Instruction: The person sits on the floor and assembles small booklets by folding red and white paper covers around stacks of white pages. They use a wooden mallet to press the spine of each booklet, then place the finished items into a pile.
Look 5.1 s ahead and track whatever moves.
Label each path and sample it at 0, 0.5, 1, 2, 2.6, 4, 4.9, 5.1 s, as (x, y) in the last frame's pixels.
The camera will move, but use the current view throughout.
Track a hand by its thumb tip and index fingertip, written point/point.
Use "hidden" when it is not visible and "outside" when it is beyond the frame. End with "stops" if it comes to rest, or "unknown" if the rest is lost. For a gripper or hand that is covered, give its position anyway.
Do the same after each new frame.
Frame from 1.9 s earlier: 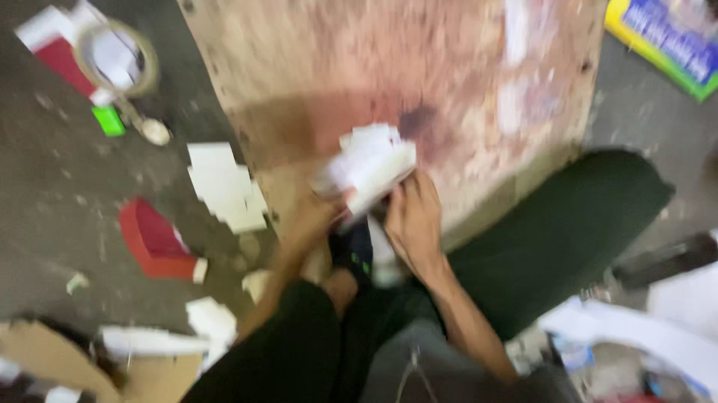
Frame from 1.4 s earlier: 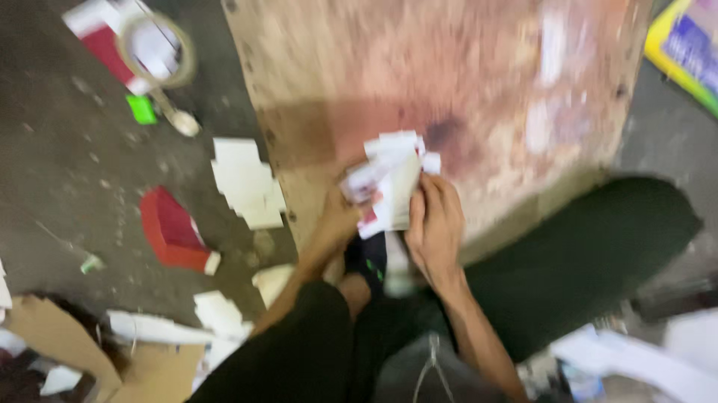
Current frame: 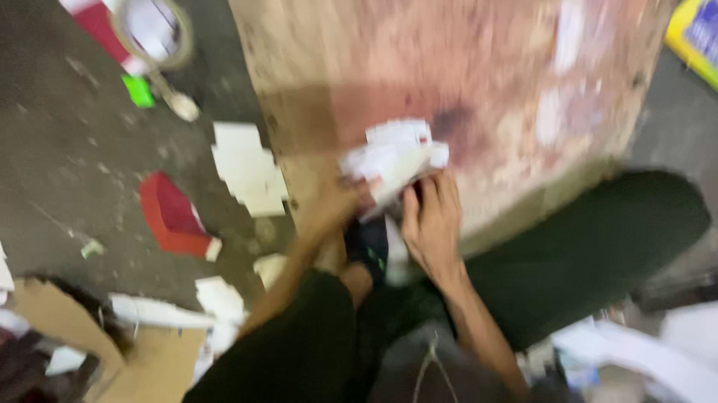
stack of red and white paper covers: (393, 166) (392, 178) (381, 179) (396, 171) (387, 145) (394, 171) (402, 156) (402, 172)
left hand: (365, 192)/(360, 172) (364, 179)/(361, 163) (347, 169)/(341, 164) (367, 175)/(355, 162) (369, 168)/(358, 151) (369, 150)/(358, 134) (369, 159)/(356, 148) (372, 159)/(360, 142)
right hand: (406, 196)/(419, 174) (408, 197)/(416, 175) (423, 176)/(430, 169) (404, 200)/(414, 176) (403, 206)/(412, 187) (401, 195)/(410, 171) (399, 197)/(408, 171) (403, 190)/(408, 169)

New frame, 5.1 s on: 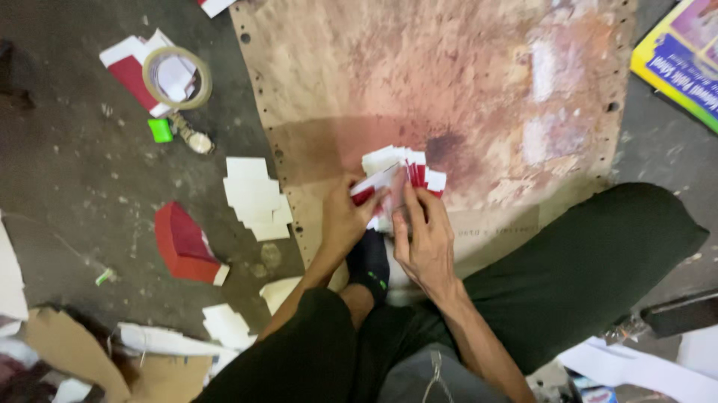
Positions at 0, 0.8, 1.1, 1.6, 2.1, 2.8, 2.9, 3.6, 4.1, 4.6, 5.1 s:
stack of red and white paper covers: (395, 187) (390, 191) (387, 187) (387, 172) (396, 173) (395, 185) (406, 174) (408, 208) (403, 186) (412, 207) (394, 178)
left hand: (367, 177)/(356, 162) (368, 175)/(360, 165) (360, 172)/(356, 168) (367, 175)/(361, 171) (382, 191)/(380, 166) (394, 203)/(396, 158) (399, 202)/(390, 147) (386, 183)/(385, 135) (387, 196)/(397, 188) (399, 212)/(401, 190) (405, 203)/(387, 134)
right hand: (396, 203)/(399, 184) (391, 202)/(398, 180) (398, 197)/(399, 179) (407, 200)/(404, 183) (401, 204)/(392, 180) (474, 140)/(469, 127) (482, 157)/(490, 139) (411, 219)/(441, 173) (411, 194)/(421, 160) (475, 168)/(466, 175) (479, 192)/(453, 127)

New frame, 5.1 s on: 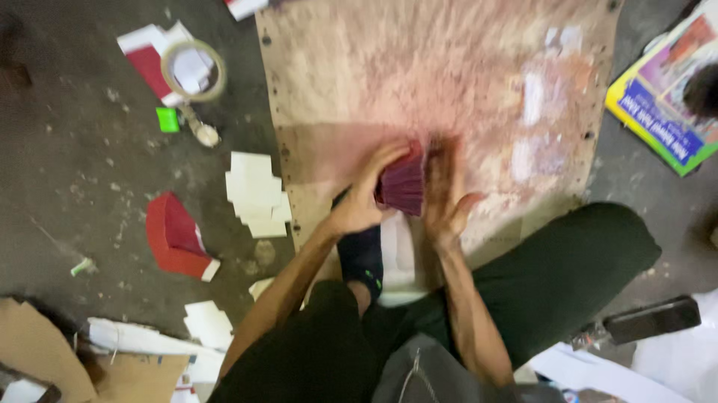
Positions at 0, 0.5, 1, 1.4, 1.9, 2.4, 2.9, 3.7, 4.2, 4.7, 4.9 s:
stack of red and white paper covers: (402, 181) (412, 172) (404, 193) (389, 175) (385, 181) (376, 185) (382, 195) (382, 189) (379, 192) (399, 185) (380, 206)
left hand: (409, 206)/(401, 140) (394, 219)/(403, 158) (402, 198)/(395, 170) (375, 201)/(376, 163) (393, 208)/(368, 155) (366, 186)/(370, 173) (376, 190)/(375, 172) (374, 194)/(375, 183) (376, 206)/(379, 182) (382, 205)/(379, 185) (377, 200)/(382, 182)
right hand: (481, 194)/(456, 141) (376, 246)/(397, 184) (414, 179)/(427, 152) (376, 221)/(448, 166) (403, 211)/(413, 155) (390, 218)/(387, 178) (385, 224)/(408, 192) (385, 204)/(396, 171) (400, 209)/(405, 169) (401, 191)/(407, 166) (395, 205)/(401, 180)

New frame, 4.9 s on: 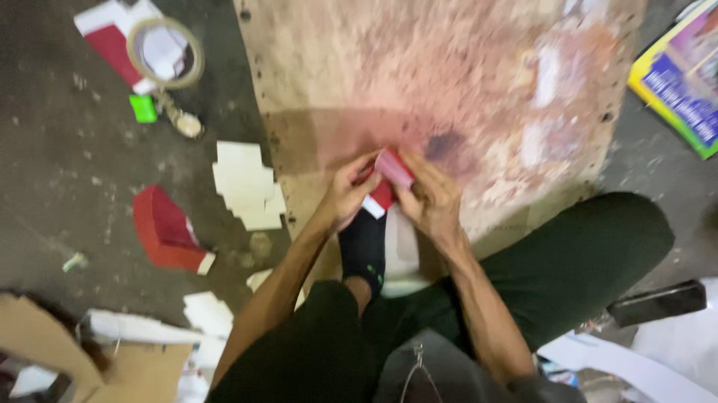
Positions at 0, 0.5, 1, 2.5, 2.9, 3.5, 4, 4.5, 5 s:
stack of red and white paper covers: (386, 181) (399, 168) (399, 173) (459, 101) (457, 94) (483, 89) (498, 96) (488, 92) (510, 89)
left hand: (383, 174)/(388, 155) (386, 176)/(393, 154) (389, 171)/(397, 158) (446, 102)/(454, 85) (428, 94)/(411, 72) (453, 119)/(476, 90) (453, 130)/(471, 101) (452, 123)/(465, 90) (464, 124)/(483, 93)
right hand: (402, 180)/(409, 153) (406, 166)/(415, 143) (405, 174)/(420, 134) (431, 124)/(485, 80) (426, 117)/(491, 74) (482, 103)/(566, 57) outside outside outside

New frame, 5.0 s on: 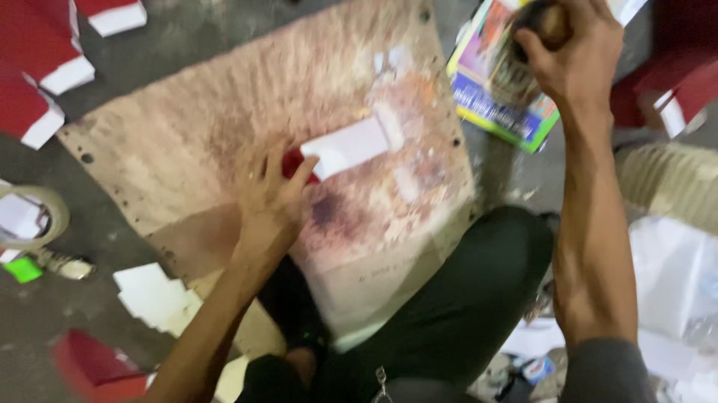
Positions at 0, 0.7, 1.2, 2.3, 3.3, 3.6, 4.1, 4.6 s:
stack of red and white paper covers: (337, 151) (324, 176) (318, 165) (324, 163) (317, 178) (327, 178) (301, 174) (323, 164)
round wooden mallet with dark head: (543, 27) (379, 168) (331, 186) (332, 194) (335, 183) (387, 151) (317, 152) (350, 184)
left hand: (313, 194)/(312, 166) (317, 201)/(275, 158) (311, 196)/(268, 152) (310, 194)/(261, 148) (315, 202)/(269, 157) (311, 204)/(272, 160) (316, 195)/(265, 148) (310, 186)/(274, 155)
right hand: (542, 44)/(565, 9) (362, 180)/(386, 146) (316, 197)/(331, 163) (315, 197)/(330, 162) (337, 195)/(351, 171) (369, 164)/(383, 130) (316, 166)/(324, 136) (336, 181)/(350, 154)

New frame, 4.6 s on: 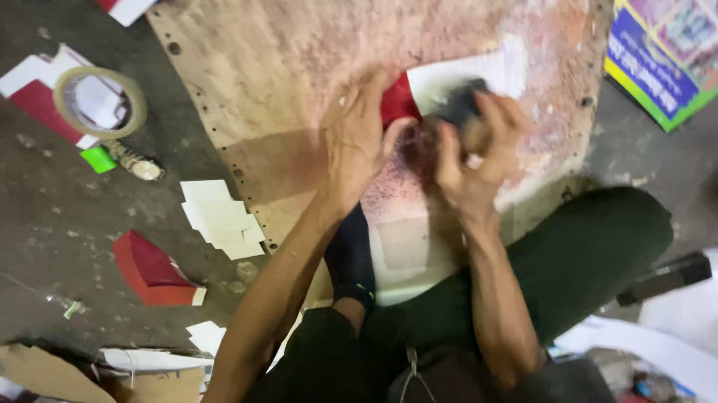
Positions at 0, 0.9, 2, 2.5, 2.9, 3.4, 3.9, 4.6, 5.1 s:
stack of red and white paper covers: (438, 87) (443, 97) (655, 97) (450, 157) (427, 149) (455, 137) (699, 146) (563, 50) (201, 62)
round wooden mallet with dark head: (468, 118) (661, 39) (686, 35) (686, 35) (686, 35) (686, 35) (686, 35) hidden hidden
small fanned bunch of red and white covers: hidden hidden hidden (387, 113) (372, 111) (408, 106) (717, 99) (552, 12) (153, 55)
small bunch of red and white covers: hidden hidden hidden (457, 82) (457, 82) (457, 82) (461, 96) (394, 72) outside
left hand: (412, 112)/(387, 63) (406, 111)/(408, 93) (413, 103)/(424, 72) (388, 126)/(362, 107) (386, 143)/(372, 111) (375, 146)/(385, 111) (410, 104)/(440, 60) (354, 69)/(340, 39) outside
right hand: (447, 111)/(479, 80) (596, 76)/(640, 53) (677, 125)/(681, 136) (465, 160)/(471, 145) (437, 152)/(436, 138) (472, 140)/(477, 142) outside (592, 80)/(597, 73) (216, 56)/(215, 41)

